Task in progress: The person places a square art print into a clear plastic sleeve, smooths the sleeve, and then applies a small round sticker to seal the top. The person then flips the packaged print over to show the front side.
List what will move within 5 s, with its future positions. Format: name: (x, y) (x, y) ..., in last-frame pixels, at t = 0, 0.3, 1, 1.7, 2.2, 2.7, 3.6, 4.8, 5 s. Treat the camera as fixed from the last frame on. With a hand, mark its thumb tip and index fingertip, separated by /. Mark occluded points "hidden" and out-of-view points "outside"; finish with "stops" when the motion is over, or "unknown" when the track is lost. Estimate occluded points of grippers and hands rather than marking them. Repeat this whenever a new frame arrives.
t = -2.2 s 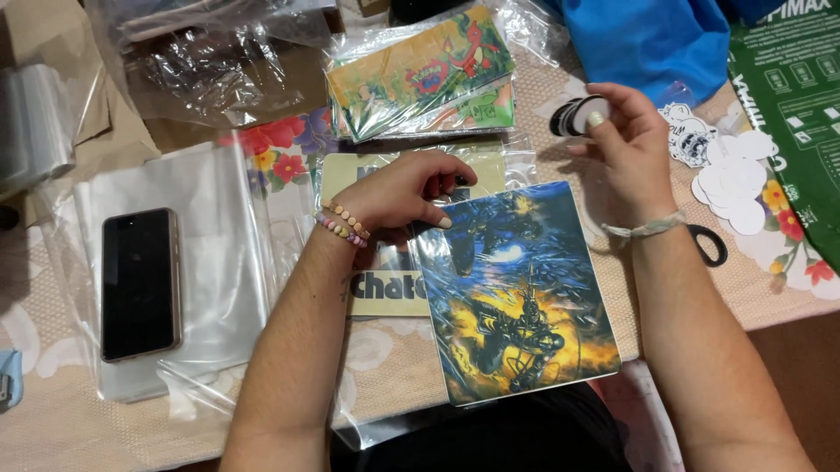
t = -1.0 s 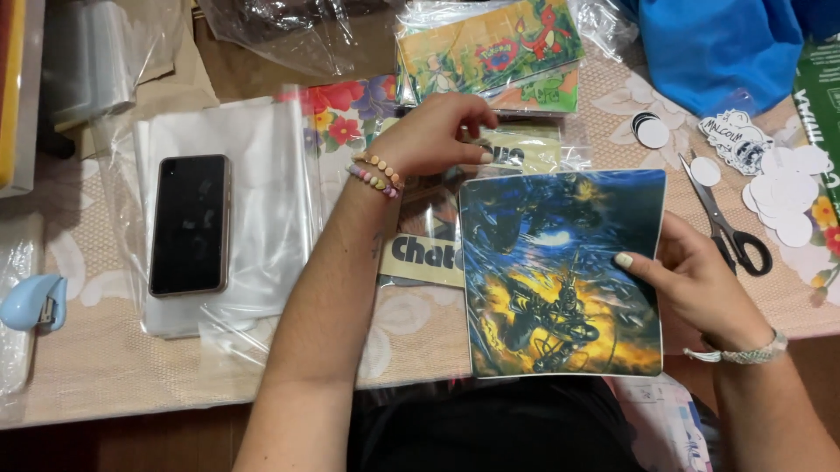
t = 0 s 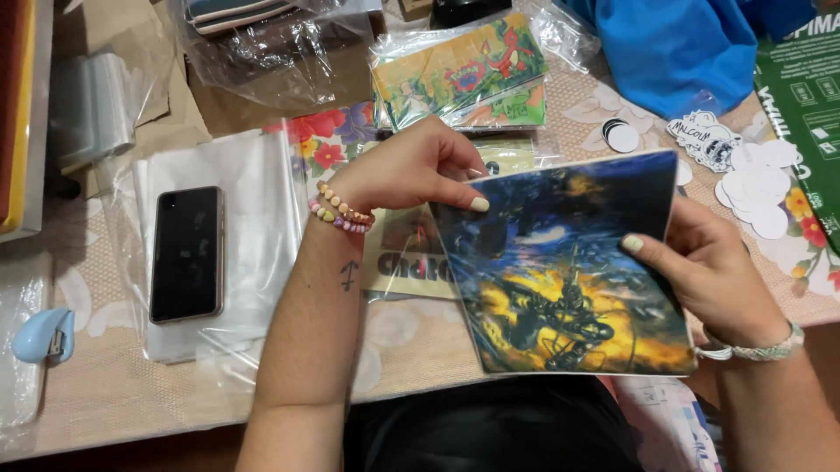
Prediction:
square blue and yellow art print with grey back: (567, 266) (585, 238) (579, 62) (491, 121) (460, 194) (457, 192) (454, 196) (460, 216) (487, 196)
clear plastic sleeve: (545, 270) (561, 243) (552, 110) (480, 157) (457, 225) (457, 226) (456, 230) (455, 244) (477, 231)
left hand: (485, 208)/(476, 202) (485, 186)/(485, 179) (411, 112)/(413, 65) (374, 151)/(374, 117) (370, 218)/(357, 172) (489, 326)/(479, 292) (488, 301)/(484, 300) (442, 325)/(421, 318) (410, 308)/(414, 311)
right hand: (629, 242)/(622, 201) (658, 224)/(668, 184) outside/(705, 84) (569, 227)/(568, 172) (530, 262)/(533, 223) (531, 259)/(531, 228) (531, 243)/(527, 251) (514, 185)/(502, 162) (560, 165)/(537, 138)

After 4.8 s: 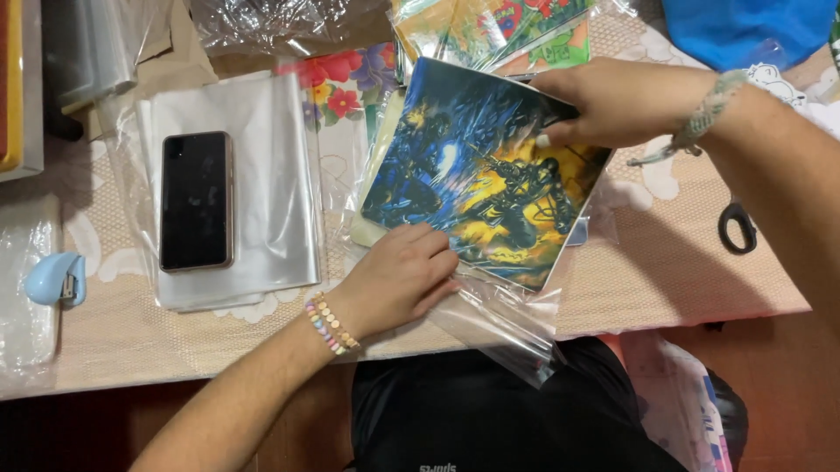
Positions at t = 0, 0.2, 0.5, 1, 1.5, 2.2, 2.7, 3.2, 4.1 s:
square blue and yellow art print with grey back: (486, 173) (518, 150) (617, 43) (577, 44) (535, 119) (542, 159) (531, 176) (502, 37) outside
clear plastic sleeve: (479, 203) (506, 188) (569, 112) (550, 96) (516, 148) (514, 178) (512, 197) (487, 83) (384, 2)
left hand: (460, 286)/(438, 279) (428, 268)/(433, 271) (437, 236)/(430, 250) (453, 196)/(424, 216) (439, 194)/(407, 189) (377, 159)/(375, 168) (405, 136)/(395, 144) (329, 52)/(325, 11) (161, 45)/outside
right hand: (548, 140)/(535, 115) (605, 116)/(580, 85) (702, 87)/(749, 22) (656, 95)/(675, 57) (604, 132)/(583, 111) (596, 138)/(577, 108) (577, 145)/(537, 109) (824, 9)/(610, 2) (681, 67)/(744, 36)

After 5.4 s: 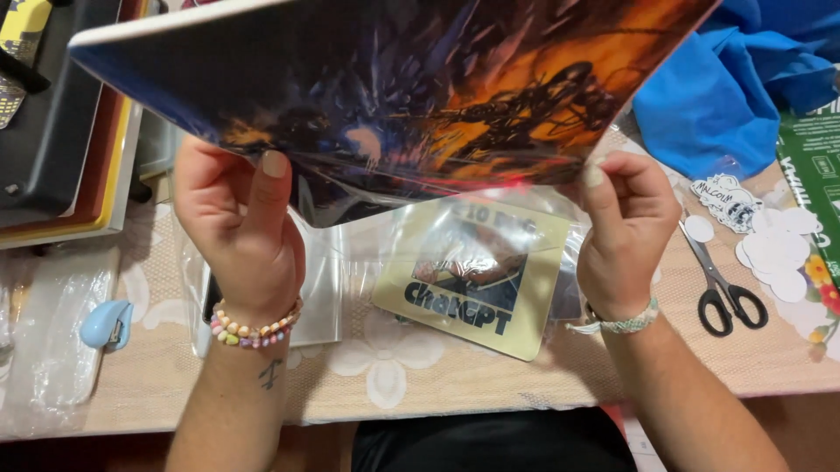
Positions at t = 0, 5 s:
square blue and yellow art print with grey back: (407, 98) (468, 204)
clear plastic sleeve: (413, 138) (473, 259)
left hand: (275, 157)/(250, 142) (308, 398)/(318, 379)
right hand: (593, 168)/(595, 170) (728, 340)/(676, 355)

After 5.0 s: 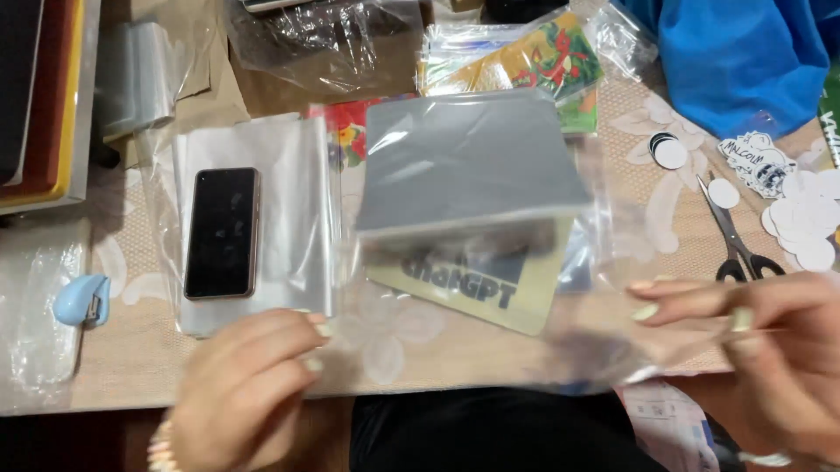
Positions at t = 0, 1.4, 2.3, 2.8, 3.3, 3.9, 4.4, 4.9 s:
square blue and yellow art print with grey back: (470, 168) (474, 251) stops
clear plastic sleeve: (475, 229) (482, 252) stops
white round paper disc: hidden (673, 152) (686, 136) (501, 195) (832, 175) hidden hidden hidden
round black sticker with white lettering: hidden hidden (670, 149) (670, 149) (670, 149) (667, 147) (545, 197) (509, 201)
left hand: (294, 386)/(306, 364) (381, 242)/(371, 216) (532, 209)/(529, 209) (498, 199)/(502, 190) (511, 211)/(515, 201) (510, 211)/(516, 202) (497, 188)/(514, 192) (505, 206)/(507, 195)
right hand: (752, 317)/(688, 329) (664, 166)/(682, 152) (700, 135)/(693, 132) (513, 199)/(514, 182) (832, 175)/(828, 163) (681, 155)/(687, 175) (552, 199)/(559, 199) (539, 189)/(527, 199)

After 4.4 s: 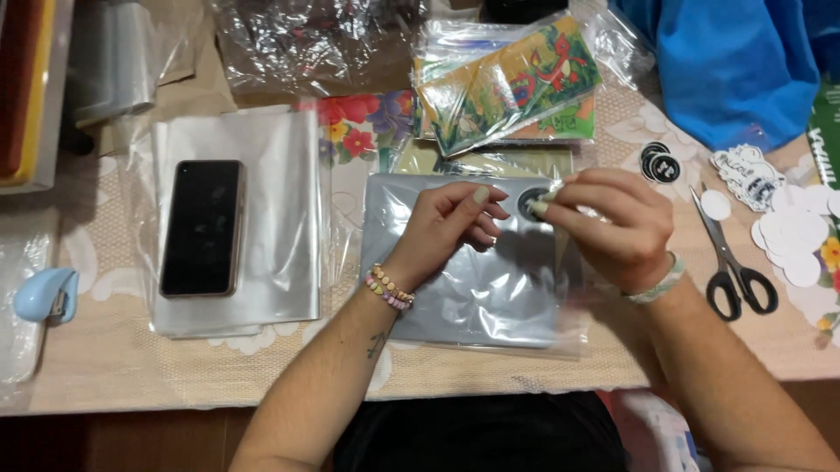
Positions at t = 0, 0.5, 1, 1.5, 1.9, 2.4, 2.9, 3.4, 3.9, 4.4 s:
round black sticker with white lettering: (534, 205) (498, 207) (495, 203) (494, 204) (492, 203) (491, 203) (485, 217) (510, 194) (501, 190) (529, 212)
white round sticker backing: hidden hidden hidden hidden hidden hidden (480, 196) (520, 192) (803, 201) (739, 187)
left hand: (486, 193)/(504, 198) (493, 212)/(496, 201) (493, 217)/(499, 192) (495, 218)/(500, 189) (493, 217)/(498, 188) (489, 209)/(496, 185) (471, 193)/(483, 186) (487, 198)/(492, 189) (489, 193)/(498, 186) (499, 242)/(509, 224)
right hand: (542, 206)/(549, 207) (528, 196)/(516, 205) (517, 191)/(507, 189) (516, 194)/(499, 194) (516, 197)/(497, 192) (511, 198)/(502, 197) (500, 226)/(501, 228) (534, 191)/(563, 152) (763, 209)/(833, 178) (524, 282)/(539, 227)

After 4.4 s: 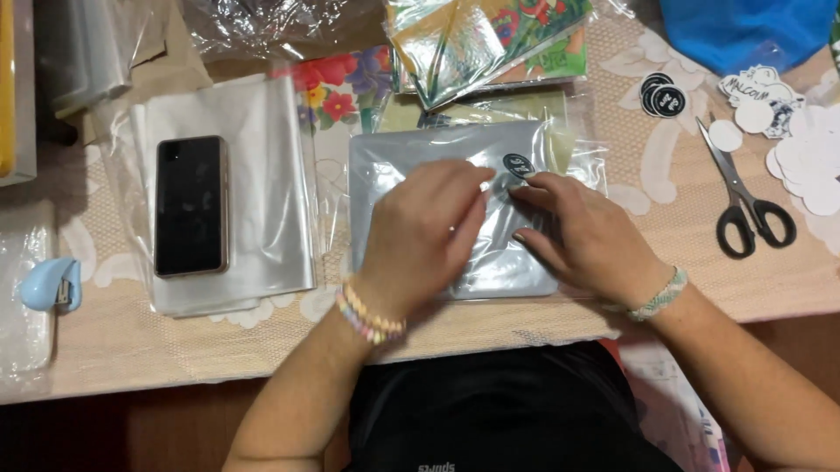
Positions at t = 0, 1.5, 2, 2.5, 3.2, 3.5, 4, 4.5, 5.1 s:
round black sticker with white lettering: (517, 165) (535, 171) (627, 206) (591, 177) (451, 150) (449, 158) (447, 161) (445, 158) (450, 163)
left hand: (483, 196)/(491, 176) (494, 269)/(468, 194) (491, 269)/(469, 195) (492, 269)/(471, 197) (498, 276)/(461, 185) (502, 284)/(460, 183) (502, 284)/(460, 183) (502, 284)/(458, 182) (493, 316)/(456, 202)
right hand: (516, 239)/(528, 180) (538, 231)/(569, 169) (579, 280)/(636, 230) (597, 209)/(608, 187) (461, 140)/(464, 143) (455, 147)/(459, 150) (451, 153)/(457, 153) (454, 136)/(473, 115) (514, 172)/(525, 140)

